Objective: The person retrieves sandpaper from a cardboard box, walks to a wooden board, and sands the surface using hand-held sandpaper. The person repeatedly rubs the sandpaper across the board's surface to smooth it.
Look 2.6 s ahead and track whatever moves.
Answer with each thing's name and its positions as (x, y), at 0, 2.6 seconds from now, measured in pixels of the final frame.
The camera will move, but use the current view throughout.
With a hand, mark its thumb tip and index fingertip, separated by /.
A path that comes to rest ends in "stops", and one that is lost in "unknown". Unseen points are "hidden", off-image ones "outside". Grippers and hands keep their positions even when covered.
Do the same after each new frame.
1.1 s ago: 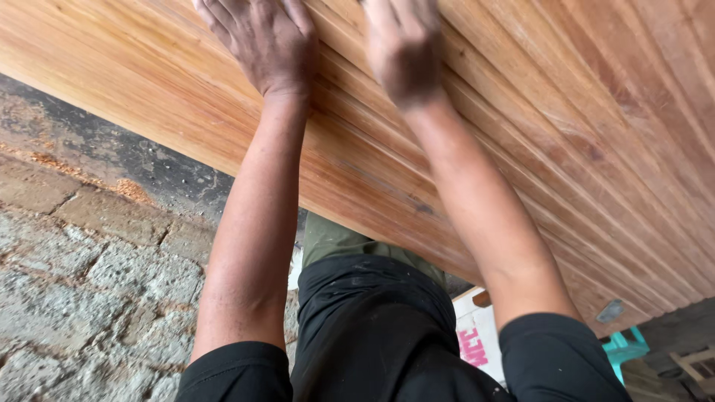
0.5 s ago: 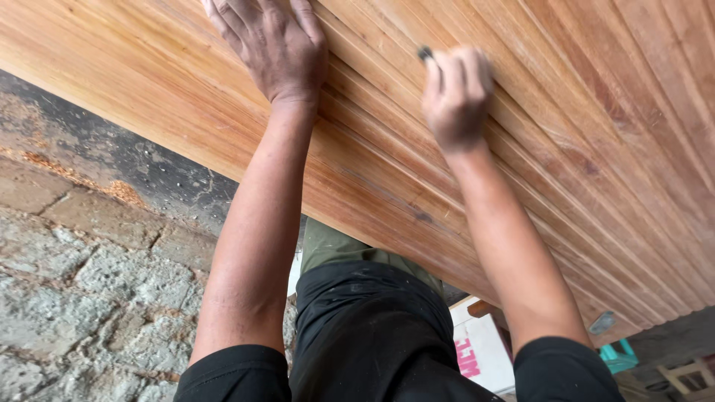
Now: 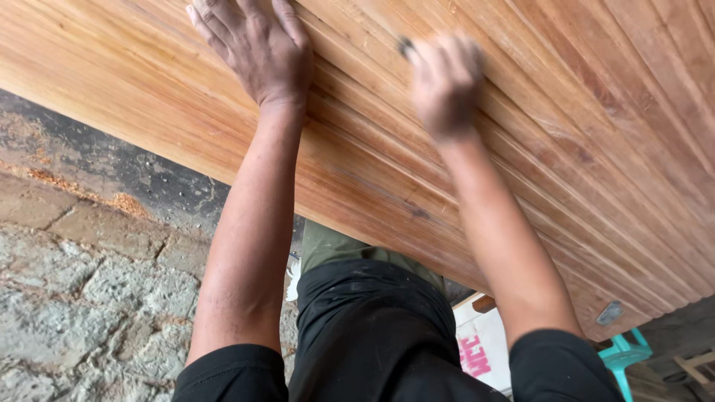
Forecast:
folded dark sandpaper: (406, 47) (389, 38)
left hand: outside (298, 0)/outside
right hand: (422, 49)/(418, 48) (391, 40)/(389, 42)

